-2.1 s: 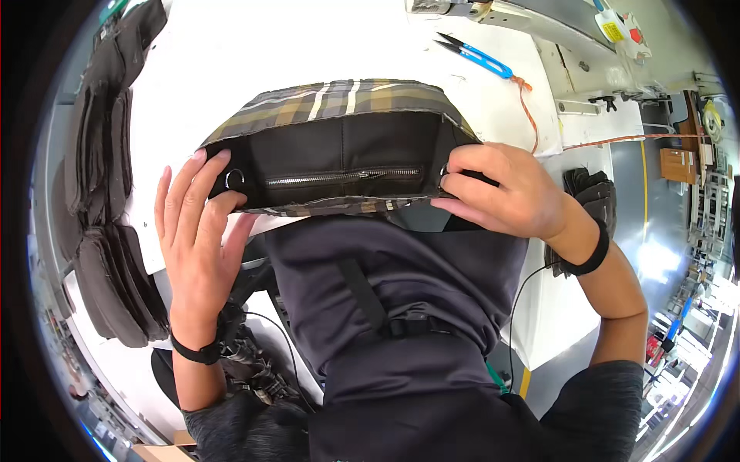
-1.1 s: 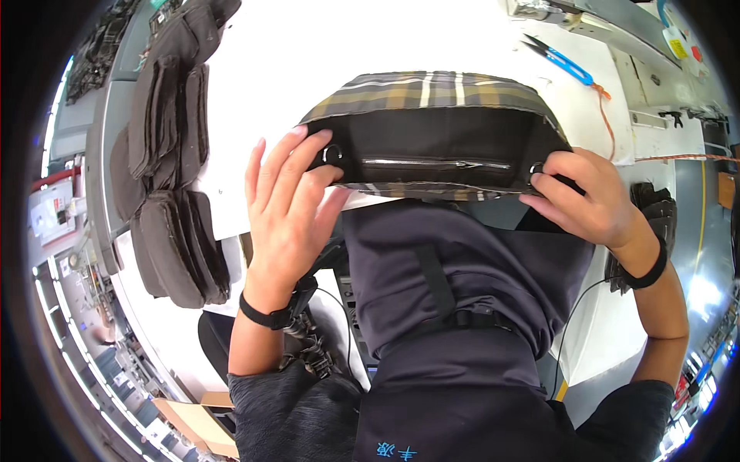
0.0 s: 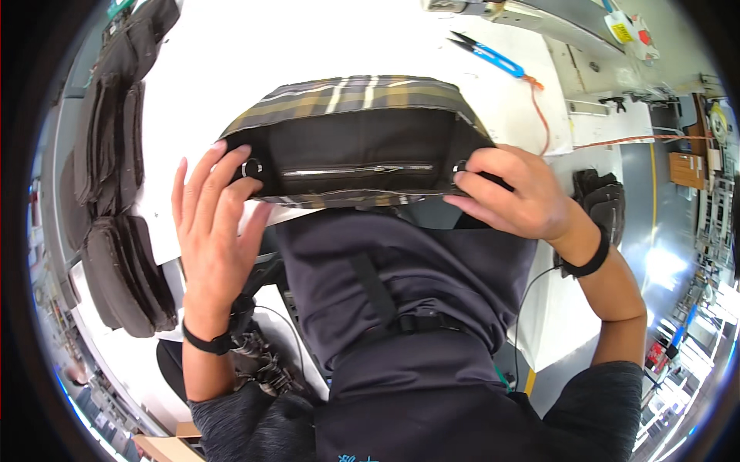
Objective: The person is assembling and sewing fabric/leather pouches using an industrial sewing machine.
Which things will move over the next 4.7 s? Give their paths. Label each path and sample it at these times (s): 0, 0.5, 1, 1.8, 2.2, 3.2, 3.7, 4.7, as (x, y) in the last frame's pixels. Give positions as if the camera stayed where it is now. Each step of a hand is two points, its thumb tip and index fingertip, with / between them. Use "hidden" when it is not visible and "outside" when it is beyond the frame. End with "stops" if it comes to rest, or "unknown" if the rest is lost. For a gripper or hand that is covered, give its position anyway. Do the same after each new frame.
open plaid pouch body with dark lining: (356, 144) (401, 141) (392, 163) (396, 187) (434, 253) (425, 284) (433, 267) (434, 267)
left hand: (255, 204)/(251, 188) (393, 161)/(395, 144) (415, 159)/(398, 132) (463, 141)/(479, 129) (403, 173)/(427, 142) (394, 271)/(404, 253) (402, 221)/(424, 230) (420, 241)/(424, 215)
right hand: (458, 196)/(462, 180) (461, 210)/(453, 193) (477, 219)/(462, 202) (450, 172)/(461, 157) (478, 198)/(490, 165) (444, 274)/(438, 258) (454, 210)/(439, 210) (443, 201)/(426, 208)

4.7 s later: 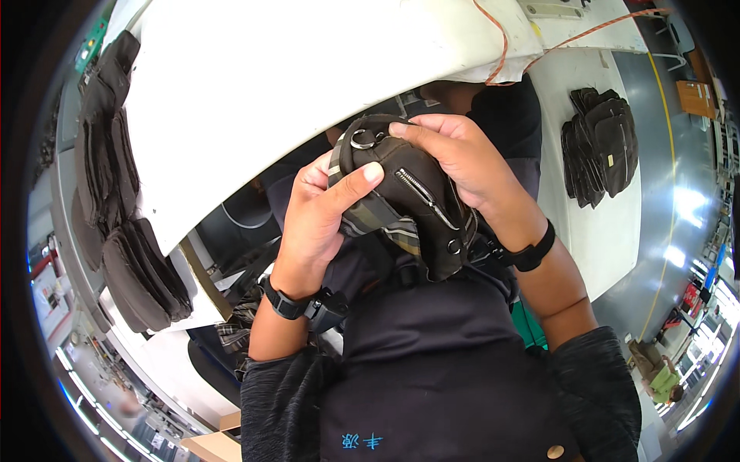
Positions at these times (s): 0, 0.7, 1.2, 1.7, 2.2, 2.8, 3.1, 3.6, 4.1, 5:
open plaid pouch body with dark lining: (405, 196) (424, 212) (430, 221) (364, 167) (317, 116) (238, 92) (238, 92) (238, 92) (238, 92) (302, 204)
plaid panel with white label and dark backing: (133, 277) (133, 277) (133, 277) (133, 277) (133, 277) (133, 277) (128, 280) (155, 255) (243, 246) (265, 144)
left hand: (374, 167)/(380, 143) (384, 188)/(394, 166) (386, 175)/(403, 168) (306, 121)/(314, 88) (244, 125)/(238, 99) (133, 238)/(105, 236) (144, 299)/(127, 289) (102, 291)/(102, 277) (209, 210)/(207, 193) (227, 112)/(232, 107)
right hand: (397, 126)/(384, 139) (414, 145)/(413, 163) (410, 146)/(406, 161) (367, 122)/(372, 98) (374, 30)/(362, 11) (356, 109)/(363, 80) (358, 142)/(349, 116) (333, 134)/(314, 125) (270, 191)/(286, 169) (277, 71)/(284, 61)

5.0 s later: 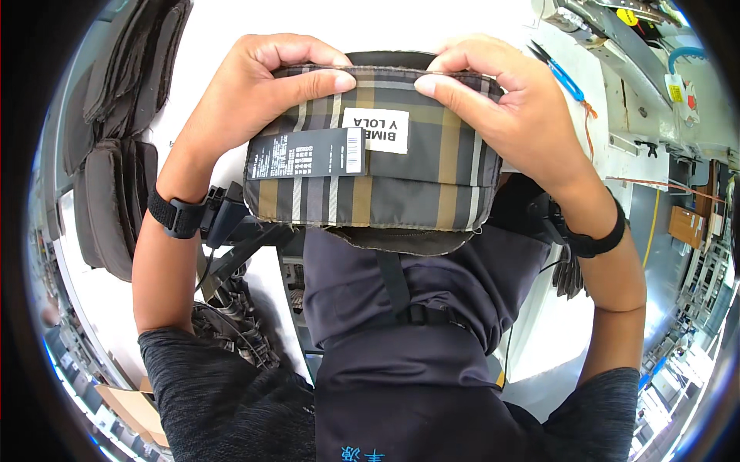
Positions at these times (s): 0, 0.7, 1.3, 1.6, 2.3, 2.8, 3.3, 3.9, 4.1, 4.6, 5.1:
open plaid pouch body with dark lining: (393, 237) (388, 234) (389, 237) (385, 240) (385, 244) (386, 243) (386, 241) (387, 248) (381, 251) (383, 298) (381, 40)
plaid panel with white label and dark backing: (372, 150) (379, 141) (380, 144) (379, 151) (401, 160) (406, 159) (403, 155) (391, 161) (393, 170) (448, 188) (494, 35)
left hand: (339, 86)/(343, 83) (350, 78)/(325, 81) (364, 66)/(364, 62) (353, 87)/(356, 85) (343, 86)/(341, 90) (344, 84)/(341, 90) (346, 82)/(344, 87) (365, 92)/(365, 92) (367, 102)/(369, 95) (434, 68)/(440, 61) outside
right hand: (432, 86)/(439, 79) (427, 82)/(448, 75) (431, 83)/(450, 82) (460, 98)/(469, 88) (488, 112)/(482, 113) (507, 117)/(505, 122) (500, 103)/(506, 112) (440, 93)/(454, 83) (426, 119)/(437, 106) (509, 122)/(478, 135) (556, 36)/(559, 77)

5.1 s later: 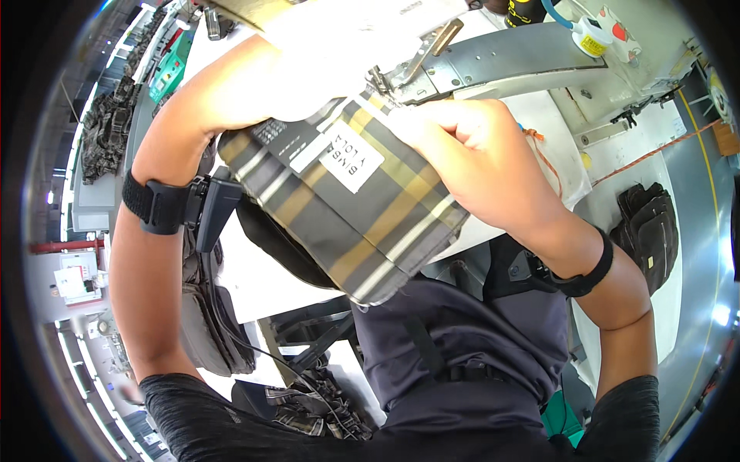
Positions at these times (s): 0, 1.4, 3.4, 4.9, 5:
open plaid pouch body with dark lining: (283, 248) (363, 167) (376, 160) (410, 144) (410, 141)
plaid panel with white label and dark backing: (347, 191) (366, 216) (341, 84) (273, 183) (277, 184)
left hand: (322, 96)/(342, 72) (332, 111)/(324, 105) (347, 137)/(370, 113) (391, 127)/(382, 114) (396, 130)/(385, 114)
right hand: (411, 129)/(439, 160) (377, 117)/(383, 128) (391, 159)/(380, 119) (410, 159)/(394, 118) (411, 153)/(394, 116)

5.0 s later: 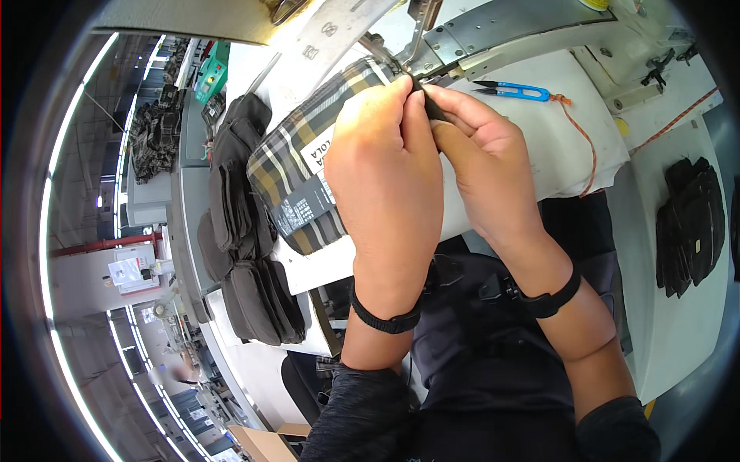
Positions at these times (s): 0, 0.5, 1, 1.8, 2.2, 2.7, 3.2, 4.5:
open plaid pouch body with dark lining: (432, 110) (428, 159) (400, 176) (429, 173) (438, 174) (416, 128) (387, 115) (390, 170)
plaid panel with white label and dark backing: (314, 156) (360, 106) (376, 100) (351, 121) (325, 154) (278, 140) (272, 117) (376, 52)
left hand: (415, 101)/(404, 88) (406, 135)/(415, 105) (391, 126)/(387, 106) (416, 142)/(416, 124) (417, 163)/(424, 136) (398, 103)/(404, 86) (367, 97)/(357, 86) (378, 101)/(390, 87)
right hand: (435, 121)/(418, 89) (448, 143)/(439, 107) (428, 150)/(427, 117) (435, 152)/(427, 121) (443, 152)/(432, 124) (424, 105)/(416, 97) (405, 89)/(407, 92) (426, 115)/(418, 90)

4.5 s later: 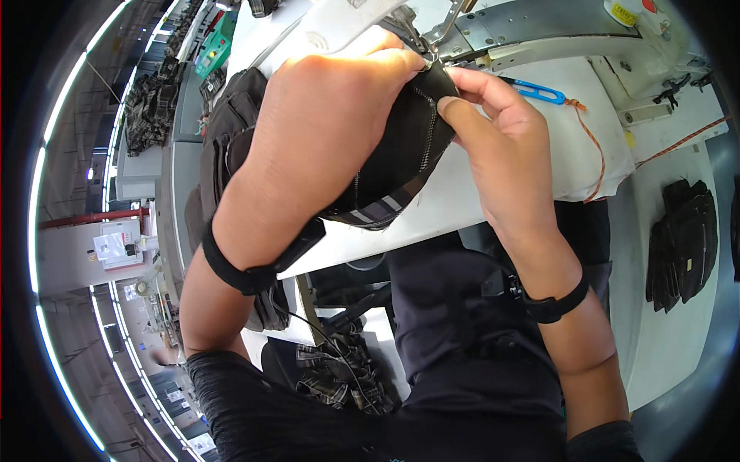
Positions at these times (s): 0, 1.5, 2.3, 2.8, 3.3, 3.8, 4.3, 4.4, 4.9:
open plaid pouch body with dark lining: (399, 156) (479, 182) (467, 142) (439, 109) (424, 118) (410, 127) (421, 149) (417, 149) (404, 126)
plaid panel with white label and dark backing: (399, 32) (397, 121) (376, 101) (323, 80) (349, 74) (327, 55) (389, 63) (381, 60) (381, 41)
left hand: (397, 82)/(410, 70) (466, 191)/(472, 164) (453, 149)/(458, 124) (434, 91)/(431, 75) (438, 123)/(429, 66) (400, 103)/(404, 69) (403, 113)/(429, 86) (401, 114)/(428, 84) (388, 88)/(419, 64)
right hand: (443, 103)/(435, 78) (479, 187)/(467, 152) (462, 148)/(445, 116) (439, 94)/(436, 91) (454, 86)/(449, 79) (438, 132)/(442, 84) (450, 130)/(439, 95) (443, 131)/(438, 95) (434, 96)/(431, 74)

